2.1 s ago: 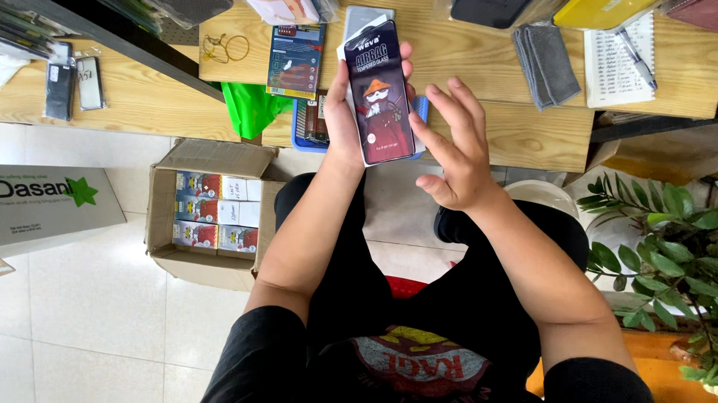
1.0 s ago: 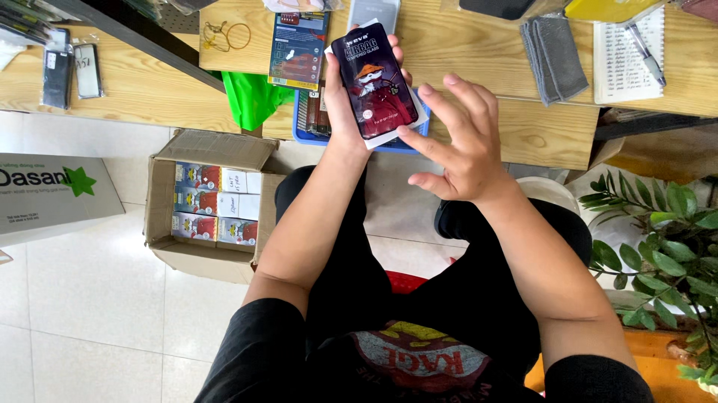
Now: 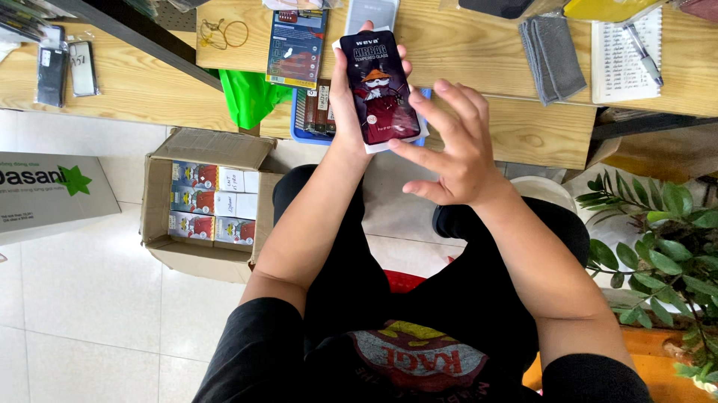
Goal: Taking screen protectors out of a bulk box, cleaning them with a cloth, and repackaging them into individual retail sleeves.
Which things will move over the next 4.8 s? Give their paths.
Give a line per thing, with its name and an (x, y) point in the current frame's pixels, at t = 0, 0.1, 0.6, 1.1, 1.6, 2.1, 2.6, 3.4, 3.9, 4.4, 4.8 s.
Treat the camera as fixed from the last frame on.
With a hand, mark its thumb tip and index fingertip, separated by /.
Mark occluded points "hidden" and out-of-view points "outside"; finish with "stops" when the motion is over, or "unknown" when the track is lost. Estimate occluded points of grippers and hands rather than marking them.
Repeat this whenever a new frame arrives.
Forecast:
printed tempered glass screen protector: (380, 87) (383, 89) (428, 118) (445, 130) (452, 118) (481, 102) (496, 114) (490, 108) (488, 104) (488, 107) (470, 104)
white paper sleeve: (378, 148) (375, 152) (408, 117) (430, 132) (435, 122) (417, 114) (394, 94) (395, 98) (398, 102) (403, 102) (423, 104)
left hand: (339, 49)/(370, 26) (343, 49)/(376, 28) (413, 76)/(439, 48) (457, 133)/(457, 67) (461, 155)/(429, 48) (429, 120)/(424, 42) (402, 97)/(393, 53) (386, 65)/(424, 64) (391, 70)/(425, 68) (402, 74)/(416, 63) (436, 94)/(434, 69)
right hand: (410, 194)/(388, 143) (401, 201)/(375, 150) (439, 165)/(407, 121) (480, 137)/(445, 89) (495, 88)/(457, 65) (529, 81)/(486, 41) (573, 70)/(491, 37) (563, 67)/(483, 42) (564, 58)/(489, 34) (558, 63)/(488, 34) (511, 61)/(480, 33)

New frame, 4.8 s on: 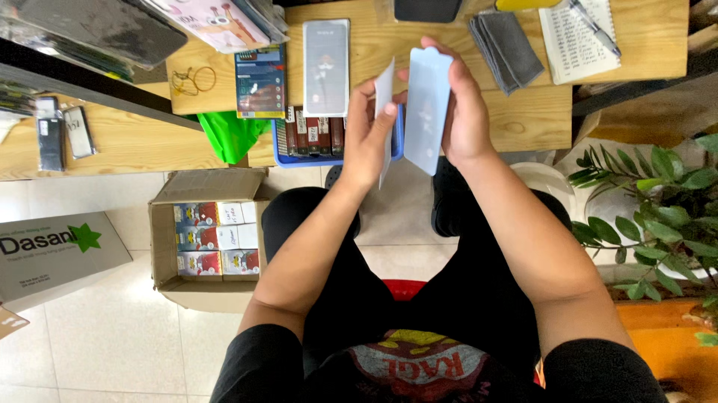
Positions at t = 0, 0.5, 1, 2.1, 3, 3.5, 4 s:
printed tempered glass screen protector: (427, 110) (404, 123) (382, 135) (390, 143) (347, 124) (358, 129) (355, 127)
white paper sleeve: (384, 118) (387, 102) (350, 136) (364, 112) (321, 140) (332, 152) (331, 151)
grey cleaning cloth: (505, 50) (505, 50) (491, 33) (434, 107) (361, 207) (374, 196) (381, 189)
left hand: (391, 107)/(388, 82) (395, 105)/(409, 82) (351, 111)/(384, 64) (369, 119)/(394, 80) (305, 102)/(366, 77) (315, 102)/(382, 87) (312, 101)/(374, 87)
right hand: (455, 64)/(425, 43) (423, 76)/(430, 41) (482, 50)/(503, 27) (431, 89)/(444, 82) (373, 206)/(358, 193) (398, 185)/(367, 179) (402, 181)/(376, 171)

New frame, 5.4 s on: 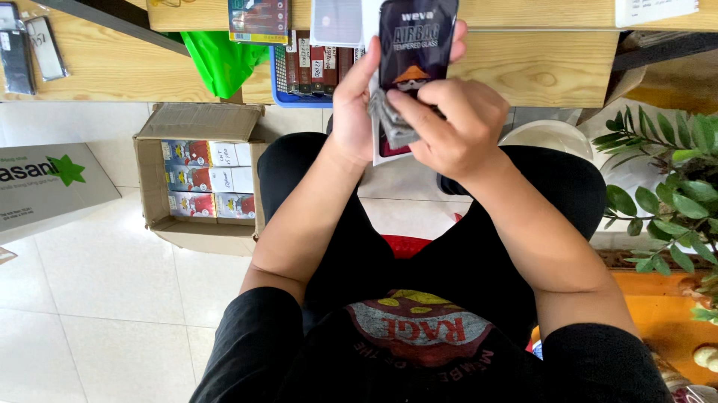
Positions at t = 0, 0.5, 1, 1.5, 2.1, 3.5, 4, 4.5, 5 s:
printed tempered glass screen protector: (414, 72) (429, 100) (425, 93) (425, 93) (416, 86) (377, 60) (423, 107) (420, 92) (365, 59)
white paper sleeve: (374, 78) (406, 48) (390, 50) (392, 49) (376, 93) (339, 81) (394, 144) (389, 39) (336, 87)
grey cleaning cloth: (392, 119) (458, 46) (476, 33) (468, 33) (543, 37) (376, 152) (430, 63) (469, 35) (376, 147)
left hand: (373, 40)/(450, 30) (406, 69)/(432, 52) (396, 71)/(420, 45) (399, 68)/(428, 37) (372, 45)/(432, 17) (326, 17)/outside (408, 59)/(447, 33) (389, 55)/(423, 36) (308, 11)/outside
right hand: (415, 97)/(393, 91) (470, 28)/(471, 15) (491, 26)/(487, 8) (484, 24)/(479, 11) outside (383, 125)/(368, 129) (438, 42)/(440, 31) (473, 13)/(481, 6) (388, 126)/(369, 126)

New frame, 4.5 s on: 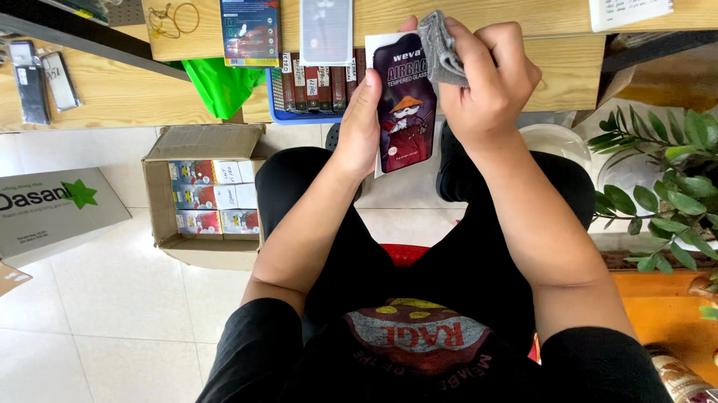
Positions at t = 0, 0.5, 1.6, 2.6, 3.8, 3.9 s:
printed tempered glass screen protector: (405, 104) (349, 76) (399, 127) (353, 91) (331, 80) (333, 79)
white paper sleeve: (371, 56) (322, 104) (374, 117) (324, 117) (309, 114) (311, 114)
grey cleaning cloth: (443, 49) (363, 158) (399, 92) (377, 147) (392, 135) (391, 133)
left hand: (371, 71)/(404, 52) (292, 36)/(373, 15) (380, 63)/(423, 76) (292, 44)/(383, 40) (265, 44)/(336, 31) (266, 43)/(336, 31)
right hand: (445, 28)/(451, 22) (374, 137)/(356, 138) (405, 78)/(400, 63) (378, 138)/(375, 125) (409, 118)/(393, 117) (409, 116)/(393, 114)

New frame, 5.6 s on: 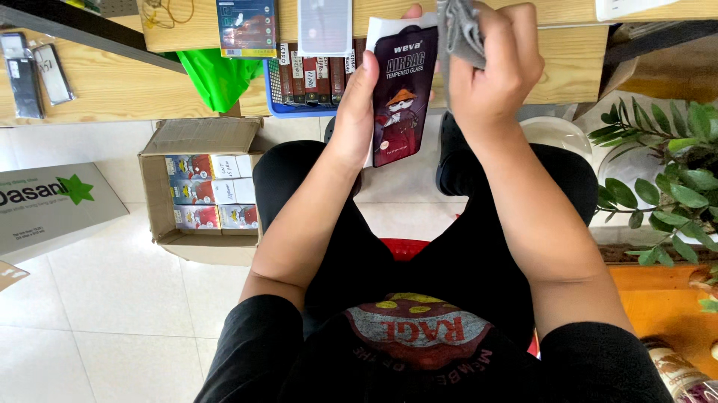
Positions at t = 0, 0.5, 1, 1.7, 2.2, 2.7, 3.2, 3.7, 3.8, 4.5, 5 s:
printed tempered glass screen protector: (403, 97) (387, 99) (381, 93) (382, 92) (381, 94) (377, 70) (353, 89) (366, 95) (366, 94) (364, 91) (363, 89)
white paper sleeve: (374, 39) (353, 26) (346, 19) (354, 16) (350, 20) (344, 43) (333, 2) (331, 17) (331, 16) (330, 10) (326, 20)
grey cleaning cloth: (460, 34) (492, 15) (510, 5) outside stops
left hand: (367, 54)/(412, 25) (335, 50)/(399, 9) (327, 43)/(388, 2) (328, 42)/(401, 2) (326, 48)/(398, 9) (362, 48)/outside (294, 39)/outside (308, 50)/(381, 9) (308, 49)/(382, 9) (305, 40)/(382, 10) (305, 49)/(393, 24)

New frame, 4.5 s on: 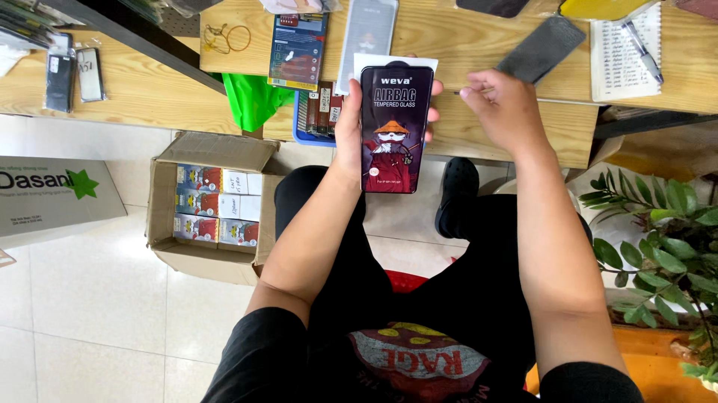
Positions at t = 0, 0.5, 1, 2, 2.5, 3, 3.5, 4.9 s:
printed tempered glass screen protector: (394, 129) (393, 127) (401, 135) (395, 125) (397, 132) (392, 124) (388, 123) (443, 86)
white paper sleeve: (376, 60) (372, 68) (379, 79) (372, 60) (376, 69) (371, 57) (368, 56) (414, 138)
left hand: (351, 81)/(418, 67) (352, 88)/(426, 79) (361, 98)/(423, 83) (351, 80)/(423, 72) (352, 89)/(423, 77) (350, 78)/(422, 69) (345, 76)/(420, 67) (412, 89)/(410, 74)
right hand: (464, 90)/(465, 77) (462, 92)/(465, 78) (461, 91)/(463, 79) (462, 91)/(464, 78) (461, 91)/(463, 78) (461, 92)/(462, 79) (460, 91)/(462, 78) (426, 97)/(452, 68)

